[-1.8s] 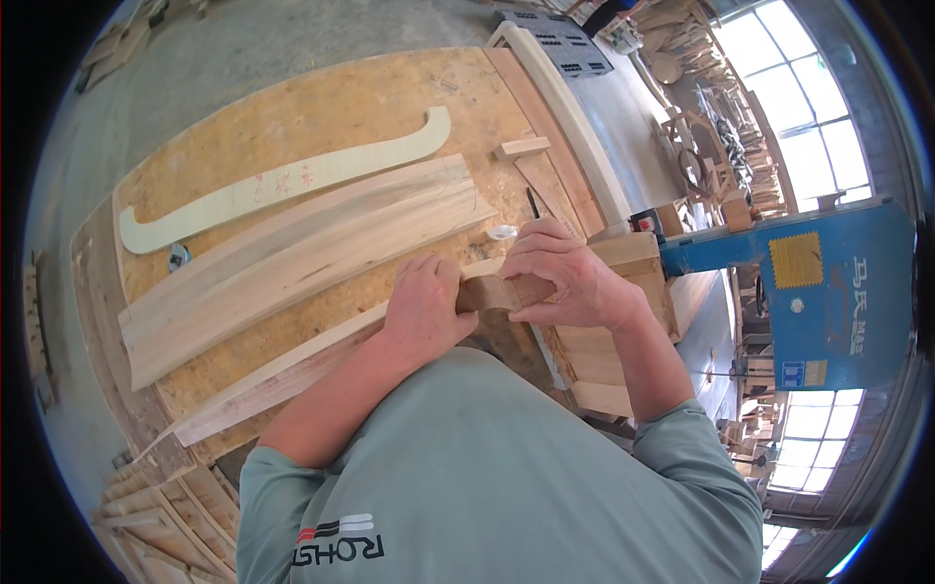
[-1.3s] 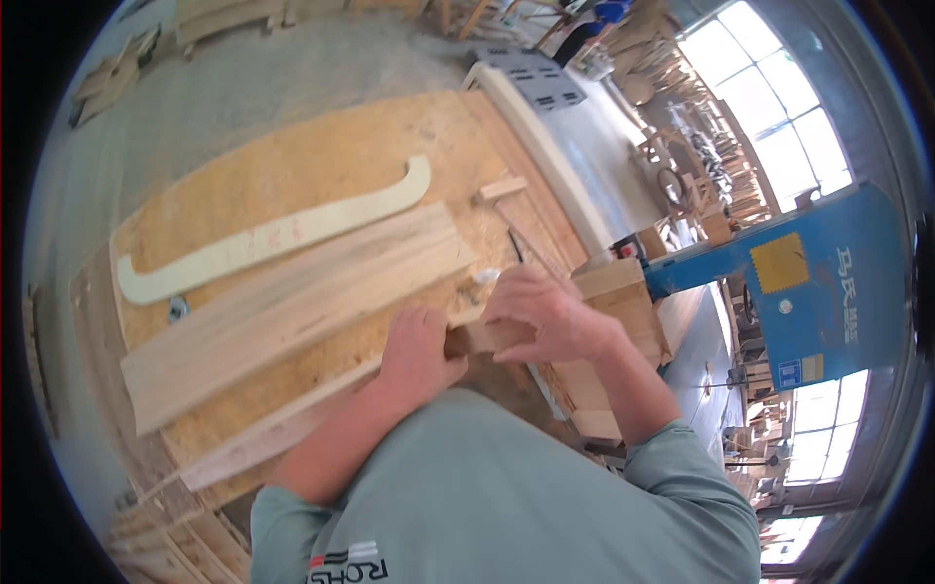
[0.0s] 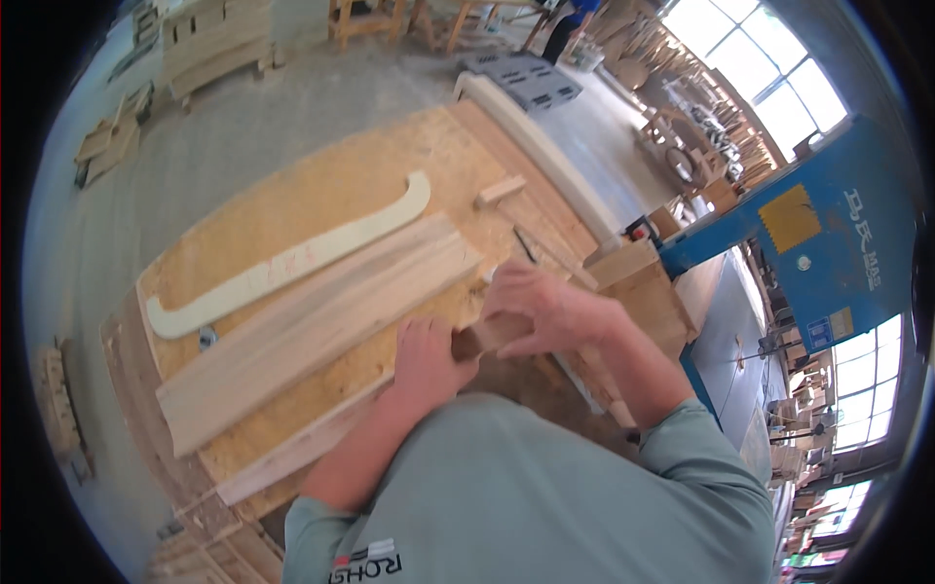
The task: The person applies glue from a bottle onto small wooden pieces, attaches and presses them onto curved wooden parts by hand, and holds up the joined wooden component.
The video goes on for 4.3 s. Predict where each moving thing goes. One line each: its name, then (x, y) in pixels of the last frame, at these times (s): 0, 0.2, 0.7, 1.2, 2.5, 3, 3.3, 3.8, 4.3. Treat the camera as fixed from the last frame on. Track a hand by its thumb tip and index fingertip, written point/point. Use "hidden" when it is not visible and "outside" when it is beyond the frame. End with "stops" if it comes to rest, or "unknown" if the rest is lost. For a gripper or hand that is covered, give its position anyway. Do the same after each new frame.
left hand: (467, 357)/(452, 335) (468, 353)/(454, 332) (466, 354)/(453, 334) (465, 353)/(451, 332) (464, 354)/(452, 334) (465, 356)/(452, 334) (466, 357)/(453, 335) (468, 356)/(453, 333) (442, 380)/(421, 341)

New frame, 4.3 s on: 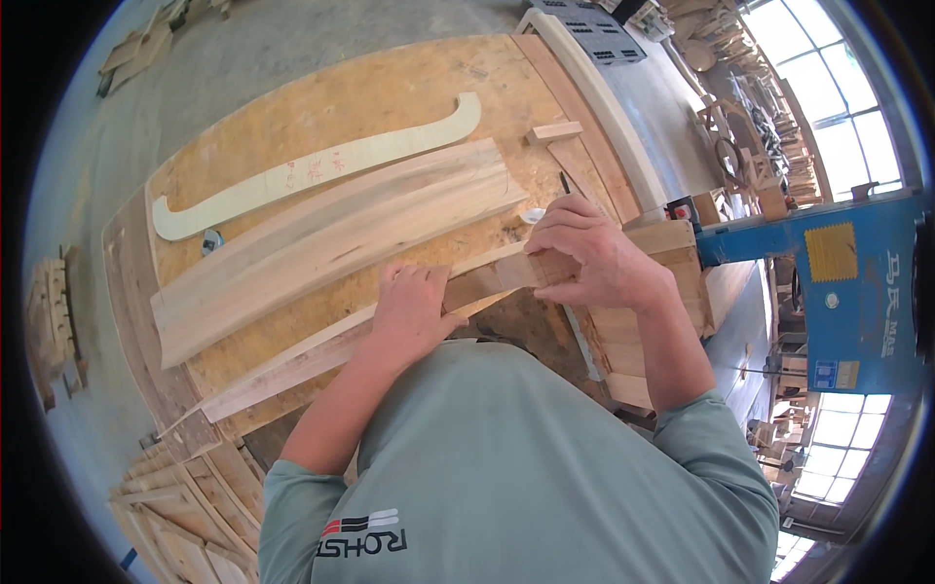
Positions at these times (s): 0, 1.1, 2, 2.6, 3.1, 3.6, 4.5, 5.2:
curved wooden component with small glued blocks: (336, 343) (371, 333) (334, 360) (356, 345) (363, 340) (364, 338) (346, 349) (374, 346)
left hand: (462, 319)/(446, 273) (376, 348)/(369, 313) (374, 336)/(371, 326) (448, 293)/(439, 290) (450, 291)/(441, 294) (461, 282)/(456, 280) (464, 281)/(454, 289) (458, 292)/(451, 289)
right hand: (551, 287)/(538, 250) (545, 268)/(529, 223) (465, 255)/(476, 242) (499, 287)/(499, 287) (478, 292)/(476, 294) (485, 293)/(485, 294) (526, 297)/(527, 310) (571, 198)/(570, 201)

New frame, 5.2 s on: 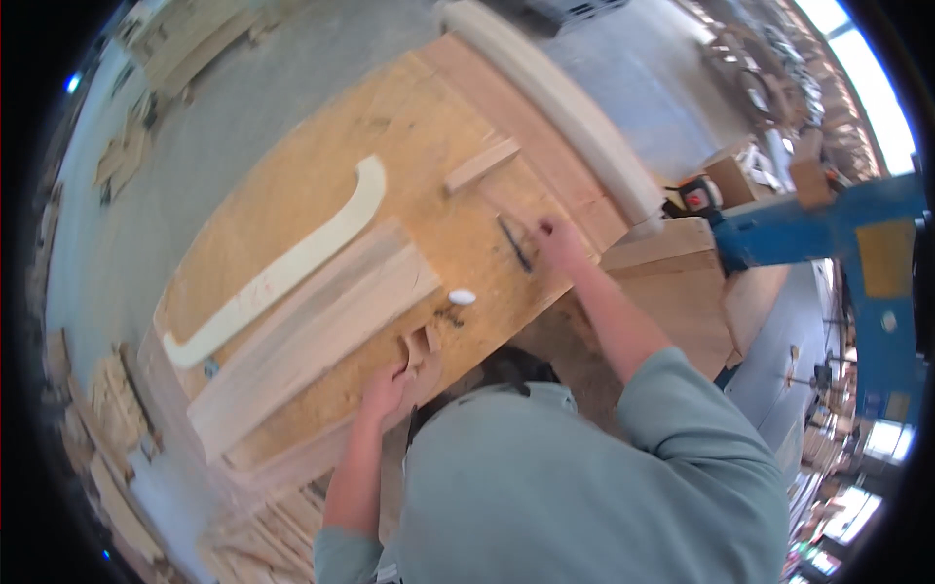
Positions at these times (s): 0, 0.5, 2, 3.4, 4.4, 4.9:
left hand: (413, 373)/(412, 366) (402, 374)/(396, 368) (552, 428)/(547, 424) (603, 477)/(592, 477) (576, 482)/(564, 485) (590, 502)/(581, 504)
right hand: (536, 229)/(539, 229) (536, 232)/(533, 240) (623, 529)/(618, 528) (727, 485)/(721, 487) (724, 475)/(713, 474) (729, 476)/(716, 473)

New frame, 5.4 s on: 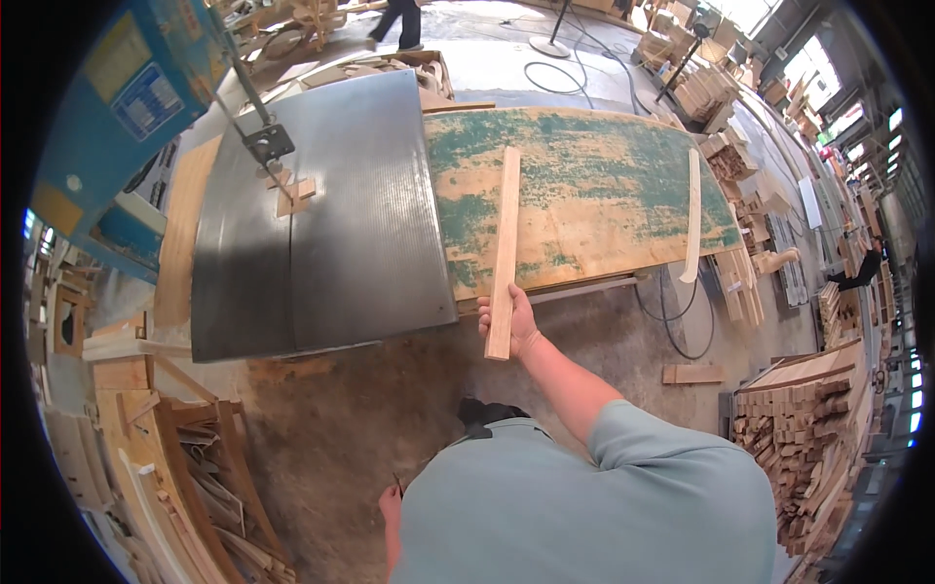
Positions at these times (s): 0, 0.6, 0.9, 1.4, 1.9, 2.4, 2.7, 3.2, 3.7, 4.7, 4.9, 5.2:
curved wooden component with small glued blocks: (183, 526) (183, 526) (183, 526) (183, 526) (183, 526) (183, 526) (183, 526) (183, 526) outside (156, 563) (144, 565) hidden
long straight pale wooden strip: (505, 251) (506, 281) (510, 244) (507, 234) (501, 253) (501, 253) hidden hidden hidden hidden hidden hidden
left hand: (398, 485)/(398, 488) (405, 528)/(408, 529) (411, 520)/(420, 522) (408, 516)/(418, 516) (409, 517)/(413, 517) (402, 552)/(412, 556) (347, 554)/(358, 554) (296, 561)/(304, 561) (210, 558)/(209, 558) (229, 583)/(227, 580) outside unknown
right hand: (511, 282)/(481, 300) (490, 319)/(493, 325) (491, 284)/(487, 289) (491, 276)/(489, 280) (473, 298)/(477, 300) (363, 412)/(373, 409) (366, 413)/(376, 410) (203, 448)/(209, 446) (201, 458)/(206, 460) (134, 393)/(139, 391) (133, 396)/(136, 393) (115, 412)/(118, 410)

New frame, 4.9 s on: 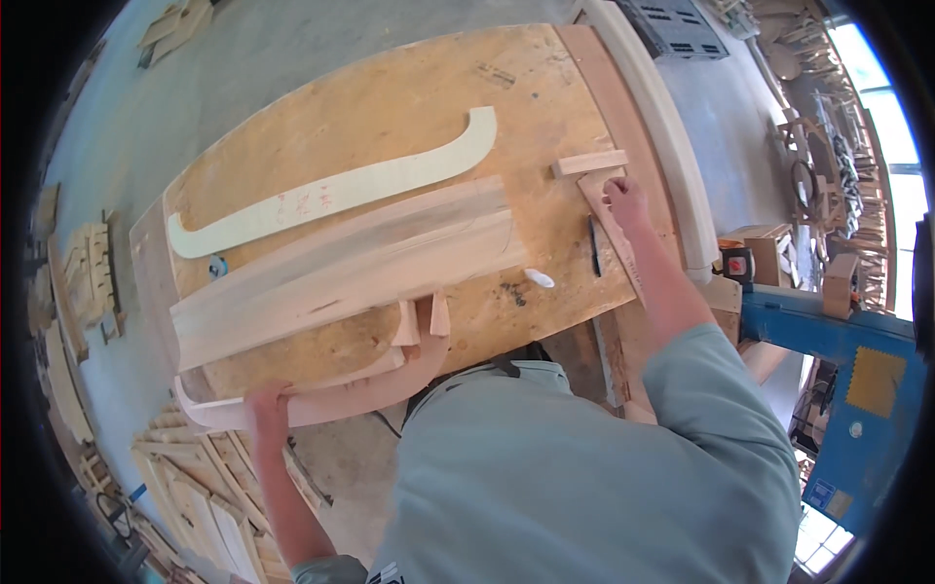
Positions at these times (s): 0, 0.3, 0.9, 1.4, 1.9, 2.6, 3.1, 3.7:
curved wooden component with small glued blocks: (318, 403) (139, 293) (152, 429) (317, 389) (327, 378) (346, 373) stops
left hand: (285, 398)/(285, 389) (154, 398)/(152, 383) (75, 414)/(75, 414) (262, 380)/(269, 366) (274, 400)/(286, 387) (266, 383)/(273, 376) (271, 384)/(280, 374) (262, 389)/(272, 379)
right hand: (604, 185)/(603, 186) (607, 173)/(602, 171) (415, 381)/(428, 362) (514, 319)/(515, 308) (511, 288)/(514, 283) (490, 311)/(494, 306) (481, 330)/(482, 321) (484, 329)/(485, 316)

